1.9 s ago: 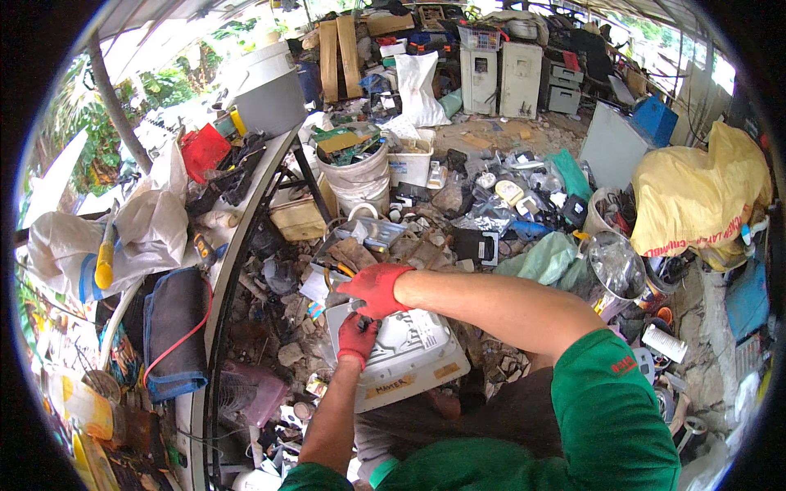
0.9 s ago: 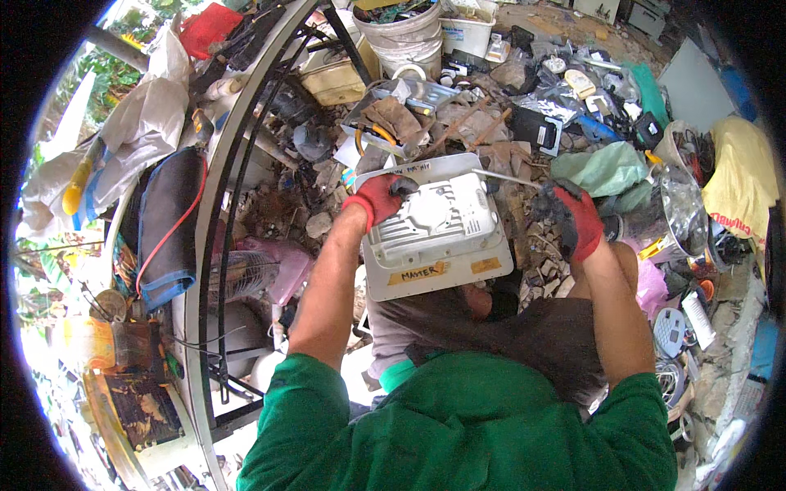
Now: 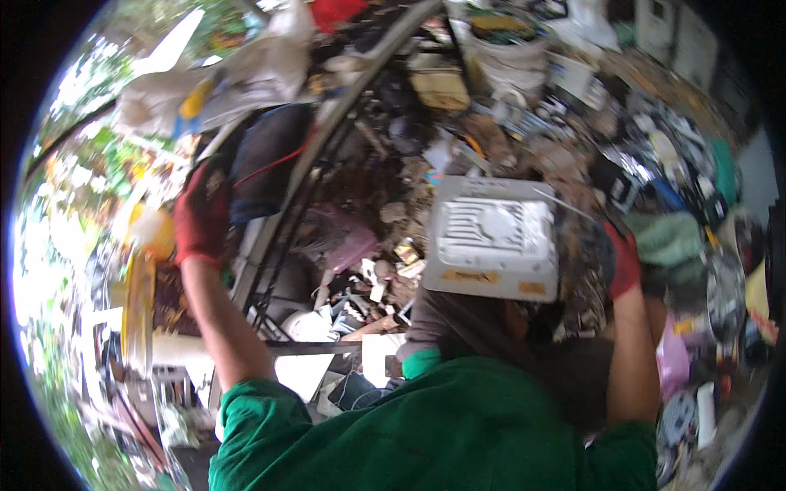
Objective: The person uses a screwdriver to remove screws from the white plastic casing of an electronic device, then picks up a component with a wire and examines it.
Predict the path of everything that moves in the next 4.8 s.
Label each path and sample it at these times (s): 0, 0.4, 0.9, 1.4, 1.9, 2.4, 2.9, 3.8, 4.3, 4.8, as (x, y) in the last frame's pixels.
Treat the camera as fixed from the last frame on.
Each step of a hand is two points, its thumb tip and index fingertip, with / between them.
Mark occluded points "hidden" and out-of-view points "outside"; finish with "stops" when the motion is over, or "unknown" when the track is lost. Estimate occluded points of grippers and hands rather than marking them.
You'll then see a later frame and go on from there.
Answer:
long-shaft screwdriver with dark handle: (585, 215) (564, 203) (527, 189) (520, 197) hidden hidden hidden hidden hidden hidden
left hand: (229, 176)/(224, 154) (514, 205)/(521, 192) (515, 196)/(519, 189) (511, 197)/(515, 190) (508, 198)/(507, 195) (512, 197)/(514, 190) (509, 200)/(514, 194) (519, 204)/(517, 198) stops
right hand: (616, 226)/(613, 216) (572, 214)/(578, 195) (531, 179)/(540, 171) (532, 179)/(541, 178) (505, 184)/(504, 167) (516, 179)/(519, 163) (527, 184)/(517, 167) (524, 190)/(511, 169) (524, 179)/(539, 170) (519, 182)/(515, 163)

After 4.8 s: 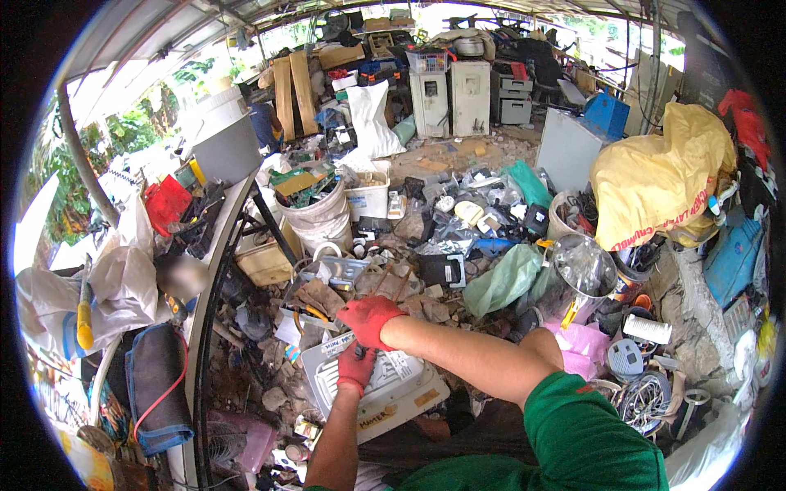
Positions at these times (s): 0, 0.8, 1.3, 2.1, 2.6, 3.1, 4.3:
right hand: (359, 335)/(348, 320) (374, 340)/(360, 323) (365, 312)/(350, 303) (361, 335)/(354, 323) (377, 319)/(362, 319) (368, 340)/(359, 327) (370, 325)/(369, 313)

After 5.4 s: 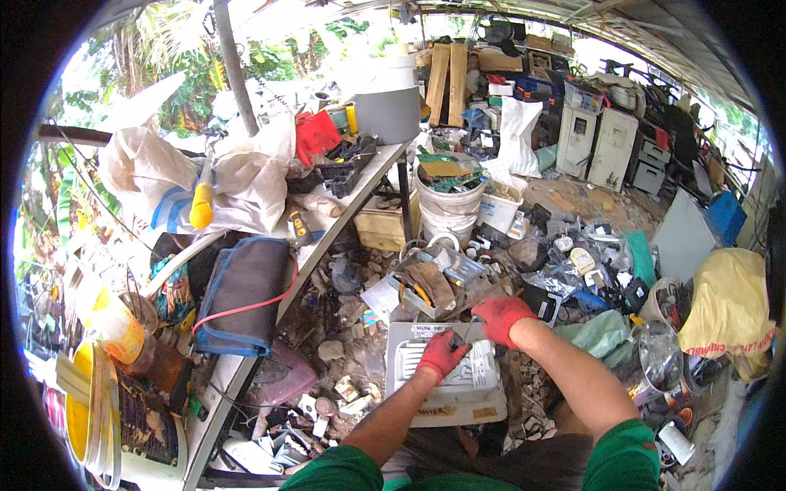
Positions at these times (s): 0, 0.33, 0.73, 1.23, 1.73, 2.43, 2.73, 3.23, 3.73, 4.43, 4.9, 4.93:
long-shaft screwdriver with dark handle: (469, 329) (465, 328) (461, 327) (518, 326) (546, 355) (548, 349) (550, 349) (542, 359) (541, 359) (515, 383) stops
left hand: (466, 348)/(458, 341) (465, 346)/(456, 338) (464, 348)/(460, 341) (456, 353)/(457, 340) (458, 357)/(457, 341) (446, 345)/(438, 340) (356, 378)/(351, 355) (262, 358)/(241, 329) (408, 400)/(396, 363) (365, 390)/(379, 401) (385, 405)/(386, 383) (386, 406)/(384, 386)
right hand: (486, 326)/(479, 317) (474, 308)/(468, 289) (468, 328)/(459, 319) (529, 323)/(522, 311) (560, 347)/(555, 337) (567, 339)/(568, 330) (564, 340)/(558, 332) (554, 348)/(548, 339) (568, 340)/(562, 335) (535, 364)/(528, 355) (541, 360)/(535, 350) (540, 361)/(535, 350)

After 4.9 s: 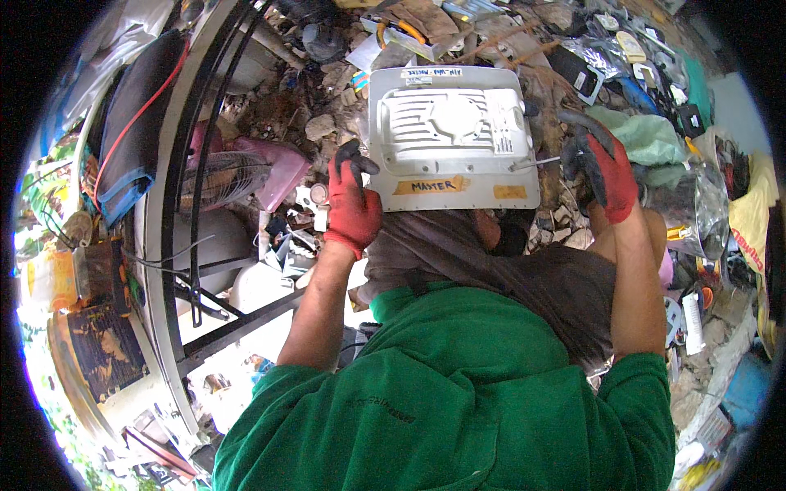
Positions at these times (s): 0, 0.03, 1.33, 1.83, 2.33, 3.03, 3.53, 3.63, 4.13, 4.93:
blue and black precision screwdriver: hidden hidden (119, 191) hidden hidden (61, 202) (106, 162) (108, 153) (252, 294) (159, 342)
left hand: (369, 187)/(365, 156) (372, 188)/(364, 160) (339, 243)/(323, 221) (348, 250)/(331, 225) (332, 262)/(317, 244) (294, 268)/(284, 247) (239, 269)/(230, 247) (236, 270)/(225, 247) (250, 322)/(240, 302) (199, 362)/(189, 347)
right hand: (590, 140)/(581, 123) (589, 140)/(580, 122) (107, 144)/(90, 119) (137, 205)/(137, 204) (131, 184)/(134, 184) unknown

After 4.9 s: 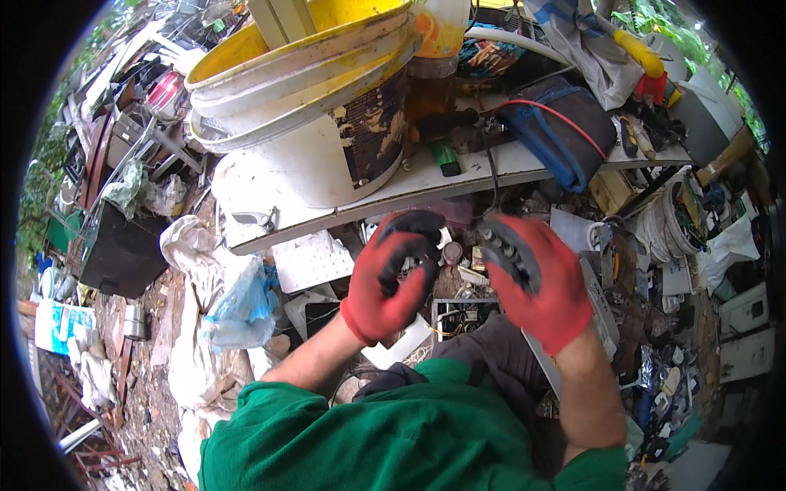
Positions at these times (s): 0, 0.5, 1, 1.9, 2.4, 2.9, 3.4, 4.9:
blue and black precision screwdriver: (501, 245) hidden hidden (560, 379) (570, 395) (564, 397) (578, 384) (546, 392)
left hand: (422, 265)/(429, 247) (394, 250)/(397, 231) (409, 241)/(405, 215) (397, 160)/(413, 139) (553, 374)/(561, 364) (561, 339)/(564, 336) (538, 375)/(545, 371) (527, 369)/(537, 361)
right hand: (498, 265)/(497, 220) (443, 175)/(436, 151) (440, 168)/(432, 144) (538, 382)/(538, 364) (564, 384)/(555, 374) (562, 391)/(555, 369) (557, 390)/(566, 375) (531, 408)/(540, 385)

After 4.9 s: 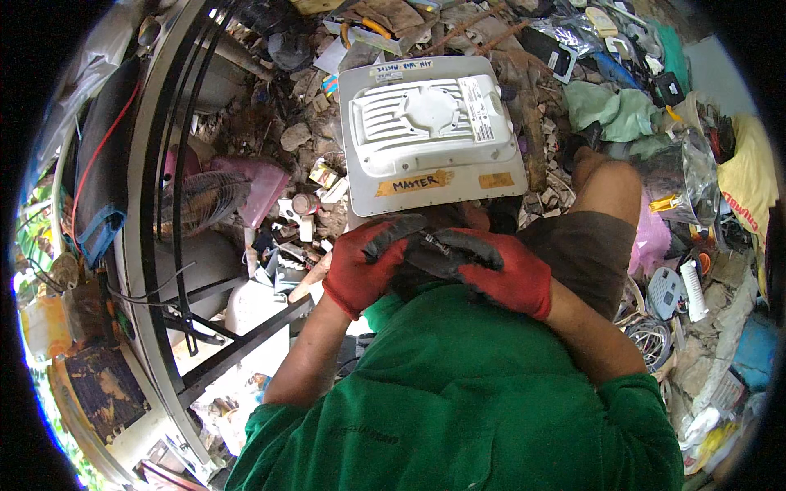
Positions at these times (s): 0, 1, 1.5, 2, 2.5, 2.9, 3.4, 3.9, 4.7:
blue and black precision screwdriver: (447, 248) (457, 238) (460, 233) (476, 180) (459, 135) (457, 138) (449, 128) (445, 131) (438, 136)
left hand: (406, 248)/(407, 225) (411, 247)/(406, 223) (410, 242)/(402, 219) (419, 200)/(417, 183) (444, 144)/(451, 133) (446, 146)/(447, 133) (443, 145)/(449, 125) (460, 151)/(456, 134) (448, 154)/(448, 136)
right hand: (463, 271)/(443, 236) (495, 162)/(511, 147) (495, 167)/(504, 152) (507, 190)/(501, 160) (465, 121)/(461, 91) (464, 123)/(459, 92) (458, 130)/(450, 103) (474, 143)/(444, 130) (451, 146)/(433, 113)

